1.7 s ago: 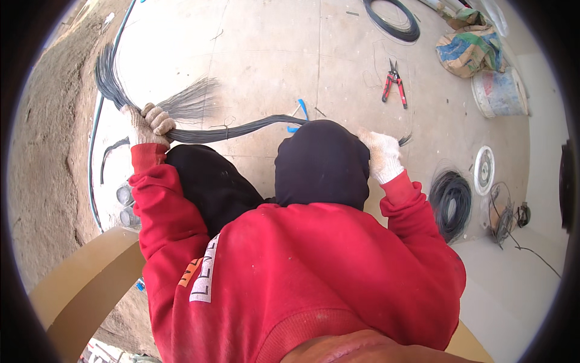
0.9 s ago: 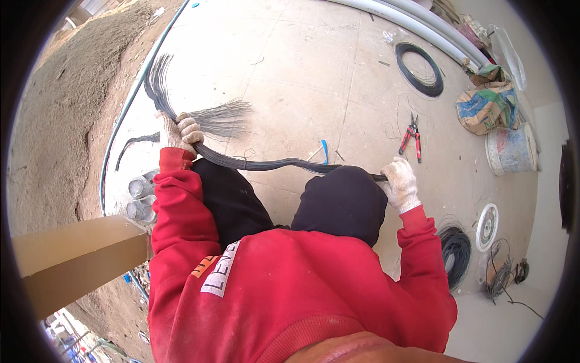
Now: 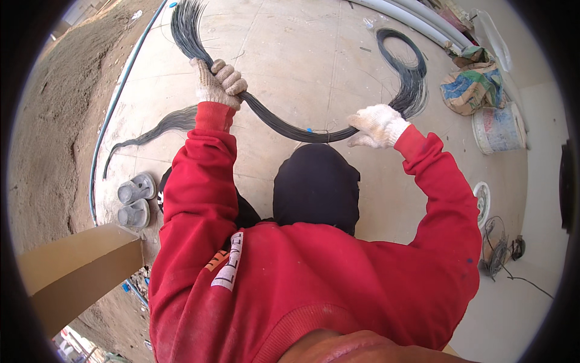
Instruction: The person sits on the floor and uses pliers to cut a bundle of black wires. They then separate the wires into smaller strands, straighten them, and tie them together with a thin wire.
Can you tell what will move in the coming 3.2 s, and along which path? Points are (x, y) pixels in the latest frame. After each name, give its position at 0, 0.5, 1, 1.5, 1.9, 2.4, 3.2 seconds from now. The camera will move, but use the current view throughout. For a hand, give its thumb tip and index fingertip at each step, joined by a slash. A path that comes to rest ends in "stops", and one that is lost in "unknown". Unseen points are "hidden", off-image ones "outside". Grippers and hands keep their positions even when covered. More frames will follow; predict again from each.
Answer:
thick bundle of black wires: (297, 134) (288, 148) (287, 140) (228, 213) (239, 201) (238, 203) (224, 190)
left hand: (189, 59)/(213, 69) (174, 112)/(198, 121) (160, 85)/(175, 95) (124, 167)/(133, 154) (135, 178)/(143, 154) (134, 170)/(144, 163) (88, 133)/(104, 120)
right hand: (349, 142)/(359, 128) (356, 157)/(367, 154) (354, 142)/(363, 125) (326, 188)/(329, 157) (288, 202)/(255, 174) (295, 211)/(281, 200) (315, 193)/(318, 177)

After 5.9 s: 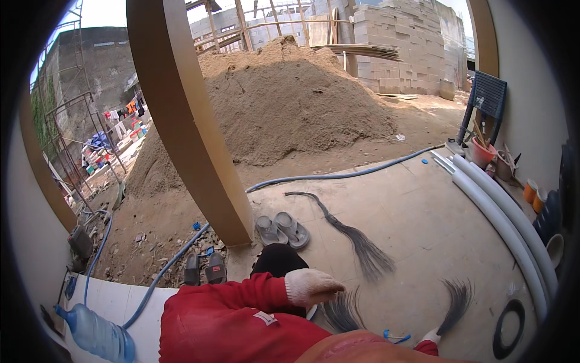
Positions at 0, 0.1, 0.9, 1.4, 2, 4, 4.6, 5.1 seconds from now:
thick bundle of black wires: (343, 313) (348, 316) (404, 342) (431, 341) (415, 338) stops
thin bundle of black wires: (344, 230) (344, 230) (344, 230) (344, 230) (344, 230) (348, 326) (303, 225) (278, 228)
left hand: (333, 300)/(342, 290) (292, 276)/(297, 267) outside (155, 316)/(155, 319) (227, 288)/(219, 274) (241, 286)/(256, 263) (249, 254)/(251, 255) (257, 241)/(244, 231)
right hand: (442, 323)/(435, 332) (445, 325)/(437, 336) (444, 315)/(456, 320) (449, 313)/(458, 310) (400, 280)/(407, 276) unknown

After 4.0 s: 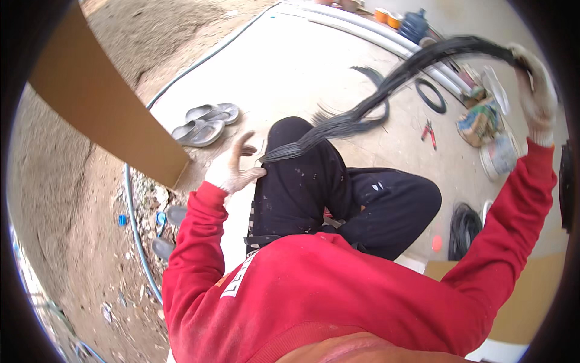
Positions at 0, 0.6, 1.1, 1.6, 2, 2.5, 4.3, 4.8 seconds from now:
thick bundle of black wires: (383, 118) (383, 118) (383, 118) (383, 118) (383, 118) (382, 119) (331, 163) (350, 159)
thin bundle of black wires: (394, 82) (231, 97) (201, 129) (198, 118) stops
small white packet: (254, 146) (254, 146) (254, 146) (254, 146) (255, 142) (262, 127) hidden hidden
left hand: (262, 171)/(251, 136) (214, 159)/(215, 162) (202, 149)/(178, 158) (233, 128)/(228, 127) (258, 148)/(253, 146) (299, 131)/(290, 132) (307, 141)/(311, 132) (306, 125)/(311, 129)
right hand: (514, 62)/(511, 46) outside unknown

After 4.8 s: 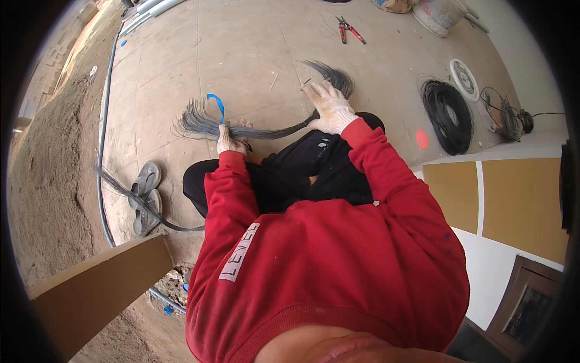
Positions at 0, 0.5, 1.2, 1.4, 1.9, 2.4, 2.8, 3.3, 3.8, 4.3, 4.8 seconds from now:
thick bundle of black wires: (281, 133) (287, 136) (268, 120) (269, 122) (270, 117) stops
red-handled cutting pliers: (345, 27) (345, 27) (345, 27) (345, 27) (345, 27) (352, 37) (351, 32) (257, 131) (298, 155) (289, 160) (287, 157)
left hand: (220, 124)/(229, 120) (230, 112)/(233, 106) (216, 99)/(225, 112) (214, 103)/(202, 118) (231, 110)/(217, 104) (236, 110)/(225, 104) (232, 98)/(223, 93) (255, 136)/(265, 122) (293, 159)/(304, 157) (300, 167)/(305, 161) (291, 158)/(299, 150)
right hand: (315, 120)/(306, 90) (302, 141)/(298, 131) (286, 122)/(269, 106) (298, 139)/(290, 124) (347, 53)/(351, 49) (351, 51)/(353, 50) (380, 44)/(377, 43) (311, 136)/(309, 126) (314, 142)/(309, 133) (306, 159)/(301, 145) (297, 172)/(302, 148)

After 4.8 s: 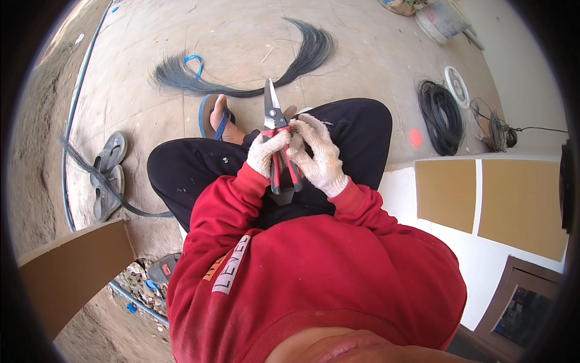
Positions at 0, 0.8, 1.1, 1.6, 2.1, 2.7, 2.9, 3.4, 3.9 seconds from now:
red-handled cutting pliers: (277, 131) (284, 135) (292, 141) (262, 122) (436, 119) (441, 114) stops
left hand: (284, 131)/(293, 124) (297, 143)/(299, 126) (299, 152)/(307, 149) (277, 120)/(288, 105) (262, 111)/(262, 107) (291, 20)/(283, 6) (275, 11)/outside (272, 20)/(252, 11) (274, 23)/(254, 15)
right hand: (289, 149)/(298, 120) (296, 149)/(301, 119) (304, 131)/(314, 100) (311, 136)/(310, 129) (439, 126)/(430, 124) (383, 99)/(398, 104) (383, 105)/(399, 107) (375, 54)/(383, 48) outside

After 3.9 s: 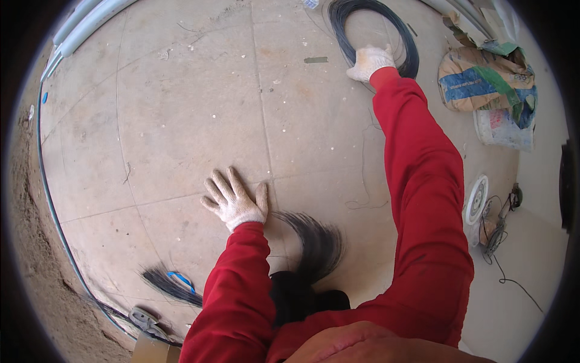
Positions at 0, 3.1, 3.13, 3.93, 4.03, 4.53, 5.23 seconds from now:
small coil of black wire: (373, 38) outside outside outside outside outside outside
thin tie wire: (364, 177) (366, 199) (370, 204) (407, 310) (379, 344) outside outside
left hand: (262, 185)/(228, 168) outside outside outside outside outside outside
right hand: (356, 72)/(363, 64) (373, 205)/(376, 194) (376, 206)/(379, 196) (395, 313)/(391, 310) (378, 344)/(374, 340) outside outside

